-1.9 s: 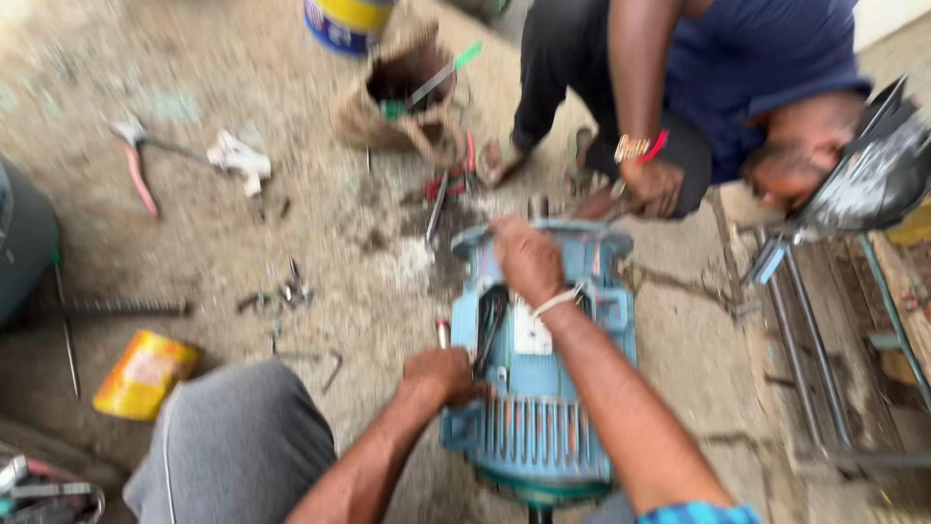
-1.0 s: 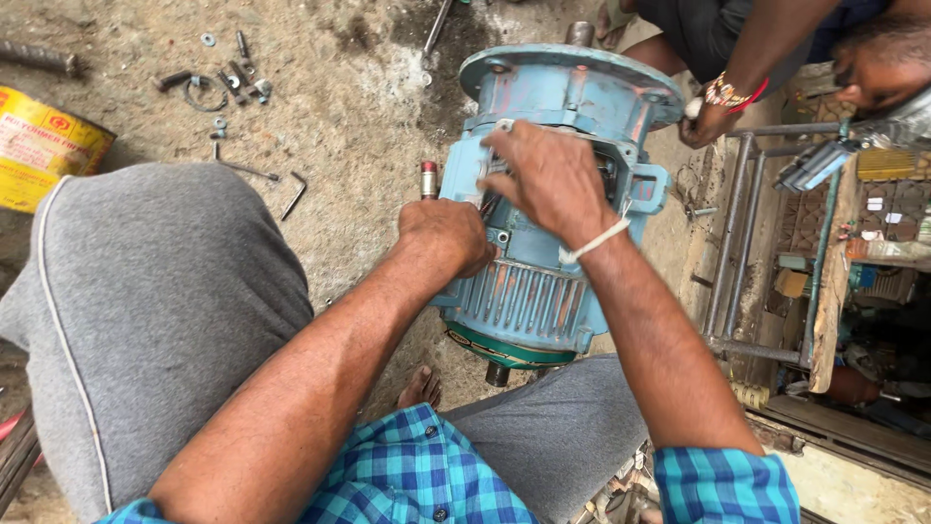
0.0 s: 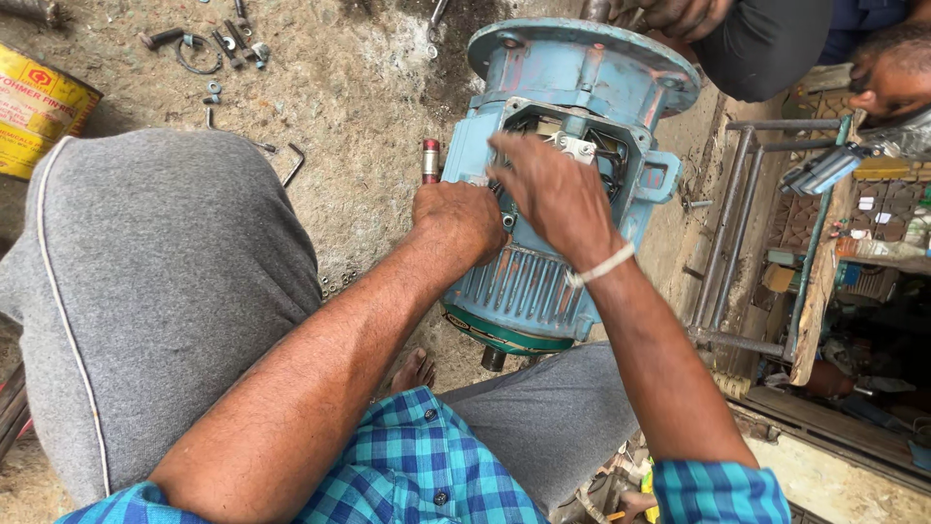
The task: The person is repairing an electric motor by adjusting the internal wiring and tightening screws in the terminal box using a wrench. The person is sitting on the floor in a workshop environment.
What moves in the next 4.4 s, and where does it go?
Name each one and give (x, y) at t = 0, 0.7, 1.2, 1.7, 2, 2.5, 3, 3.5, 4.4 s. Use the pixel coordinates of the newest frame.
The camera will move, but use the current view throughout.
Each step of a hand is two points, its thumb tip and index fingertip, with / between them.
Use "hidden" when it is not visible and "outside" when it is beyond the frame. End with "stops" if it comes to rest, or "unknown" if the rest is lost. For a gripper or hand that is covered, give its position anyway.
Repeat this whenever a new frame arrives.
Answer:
small silver open-ended wrench: (589, 168) (663, 166) (631, 203) (627, 202) stops
left hand: (496, 241)/(473, 225) (554, 167)/(530, 150) (543, 154)/(529, 138) (539, 143)/(530, 134) (526, 148)/(531, 132) (525, 152)/(515, 139) (529, 144)/(530, 136) (525, 146)/(535, 145) (527, 146)/(547, 146)
right hand: (499, 172)/(505, 139) (694, 180)/(696, 178) (648, 233)/(656, 230) (645, 230)/(652, 228) (643, 230)/(651, 227) stops

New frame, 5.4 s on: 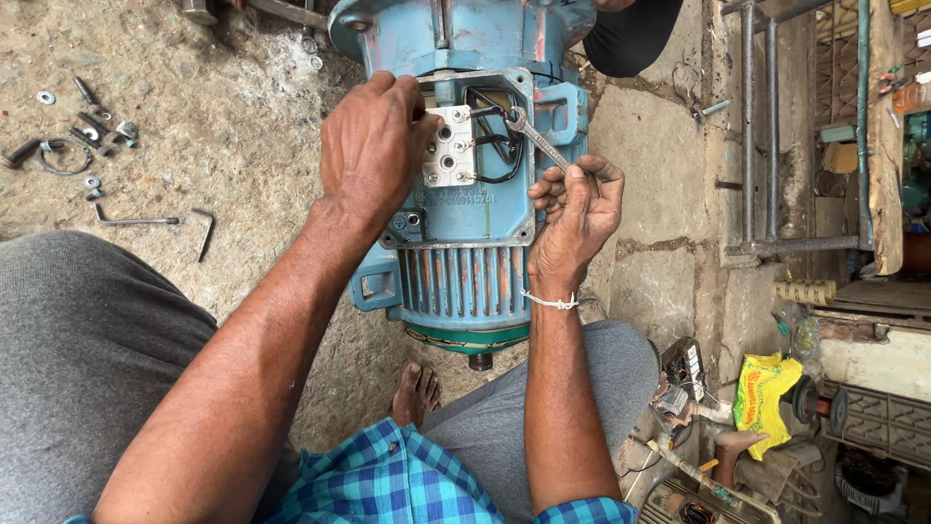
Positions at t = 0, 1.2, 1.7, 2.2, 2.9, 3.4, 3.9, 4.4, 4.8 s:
left hand: (424, 123)/(413, 115) (424, 124)/(431, 100) (420, 126)/(419, 99) (428, 122)/(413, 110) (422, 129)/(441, 124) (444, 122)/(427, 108) (436, 118)/(433, 105) (428, 131)/(421, 115) (417, 116)/(421, 110)
right hand: (575, 170)/(581, 164) (560, 161)/(566, 155) (560, 162)/(563, 157) (562, 161)/(566, 155) (583, 162)/(591, 149) (582, 163)/(589, 150) (581, 166)/(588, 152) (580, 166)/(587, 152) (584, 162)/(591, 146)

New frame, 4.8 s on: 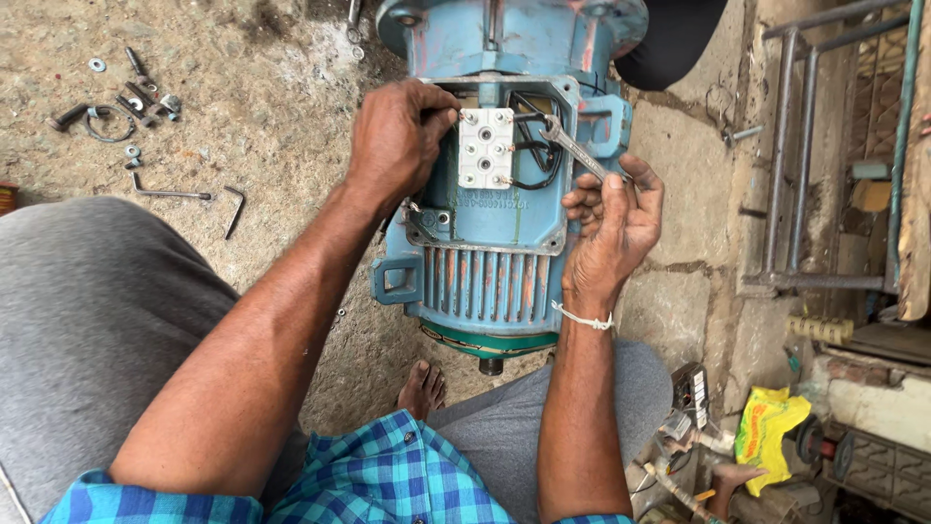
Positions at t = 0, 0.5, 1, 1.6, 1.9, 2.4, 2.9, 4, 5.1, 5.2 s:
small silver open-ended wrench: (579, 153) (534, 116) (525, 117) (530, 151) (530, 128) (529, 123) (507, 156) (506, 158) (498, 155) (511, 157)
left hand: (449, 115)/(454, 110) (461, 116)/(476, 105) (461, 115)/(479, 98) (457, 108)/(479, 96) (462, 120)/(480, 97) (469, 123)/(481, 101) (458, 116)/(480, 102) stops
right hand: (614, 176)/(623, 160) (567, 109)/(568, 92) (557, 119)/(558, 108) (519, 182)/(526, 172) (545, 138)/(554, 146) (545, 123)/(558, 122) (512, 172)/(520, 178) (511, 169)/(516, 169) (493, 168)/(505, 174) (521, 167)/(530, 172)

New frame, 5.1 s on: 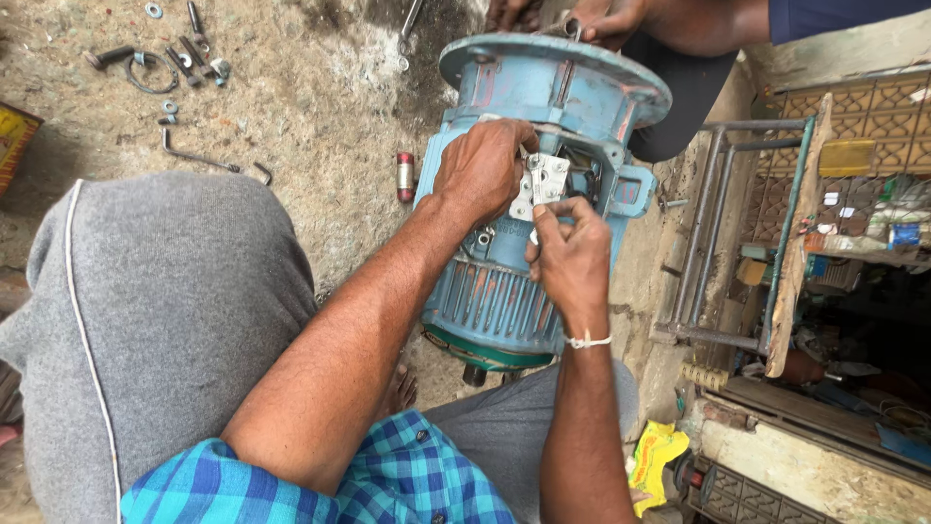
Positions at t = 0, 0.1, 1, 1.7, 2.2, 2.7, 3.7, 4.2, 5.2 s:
small silver open-ended wrench: (537, 198) (547, 202) (540, 198) (577, 167) (587, 204) (569, 205) (554, 195) (553, 201) (566, 186)
left hand: (511, 158)/(530, 143) (509, 160)/(530, 146) (509, 159)/(530, 146) (516, 167)/(532, 146) (511, 165)/(530, 151) (513, 167)/(524, 144) (527, 182)/(542, 155) (522, 176)/(537, 146) (519, 173)/(534, 140)
right hand: (533, 209)/(537, 215) (556, 213)/(559, 218) (540, 212)/(542, 219) (592, 173)/(603, 169) (568, 225)/(579, 229) (577, 220)/(586, 218) (554, 215)/(562, 203) (546, 222)/(557, 197) (589, 197)/(583, 187)

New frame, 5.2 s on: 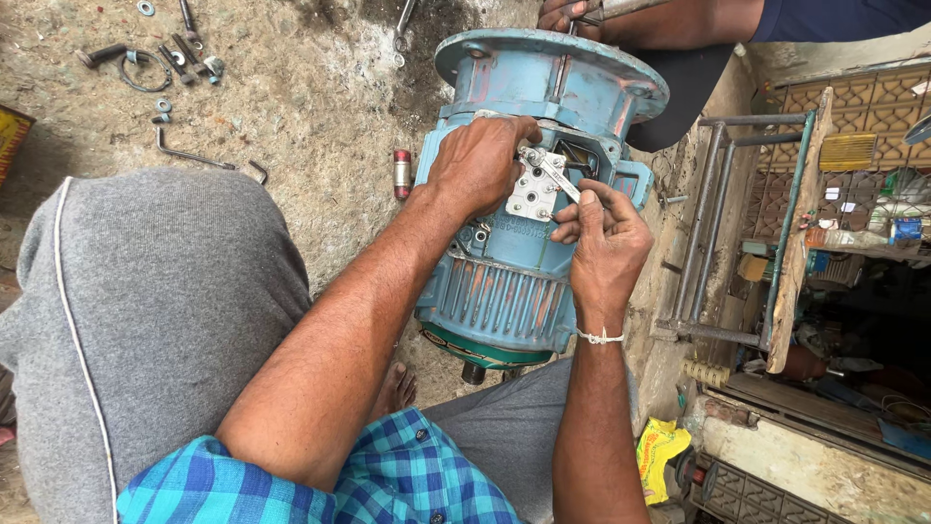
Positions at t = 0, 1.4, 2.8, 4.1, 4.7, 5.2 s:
small silver open-ended wrench: (563, 182) (561, 193) (553, 200) (473, 116) (470, 132) (474, 148)
left hand: (516, 169)/(531, 136) (509, 156)/(534, 143) (495, 159)/(508, 134) (481, 124)/(467, 122) (473, 149)/(469, 126) (481, 160)/(489, 142)
right hand: (587, 193)/(580, 183) (575, 206)/(567, 198) (545, 227)/(548, 220) (540, 202)/(540, 189) (440, 208)/(461, 162) (435, 214)/(447, 195)

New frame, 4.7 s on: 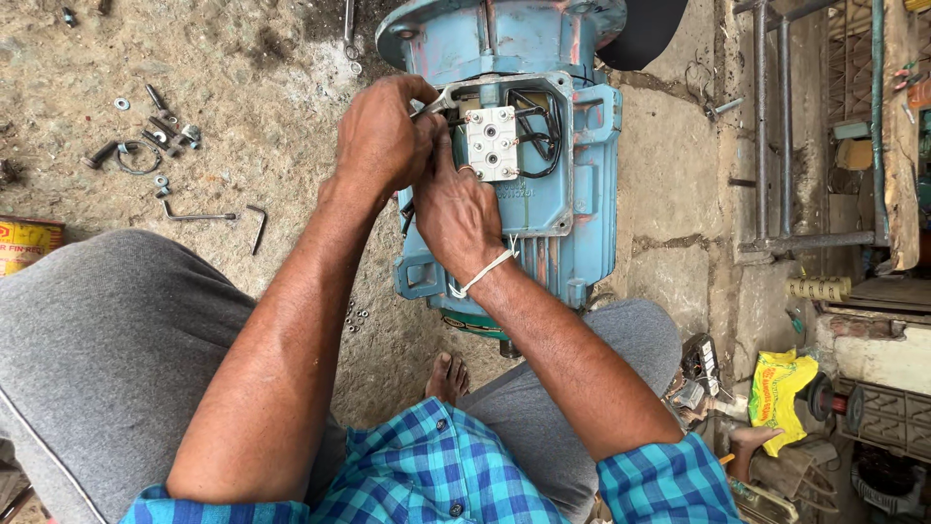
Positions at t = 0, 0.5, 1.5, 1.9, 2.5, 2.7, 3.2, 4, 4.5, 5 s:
small silver open-ended wrench: (428, 108) (437, 123) (440, 122) (437, 124) (438, 124) (436, 125) (435, 104) (541, 95) (473, 25) (398, 103)
left hand: (435, 124)/(426, 102) (446, 131)/(450, 111) (445, 125)/(405, 127) (431, 127)/(414, 126) (432, 128)/(409, 132) (429, 133)/(406, 136) (426, 98)/(399, 75) (560, 103)/(554, 73) outside (384, 85)/(367, 77)
right hand: (426, 191)/(433, 140) (426, 198)/(432, 176) (427, 190)/(430, 148) (427, 188)/(429, 144) (428, 188)/(429, 138) (428, 187)/(428, 140) (430, 188)/(427, 132) (420, 210)/(421, 164) (530, 196)/(533, 172) (573, 163)/(593, 144)

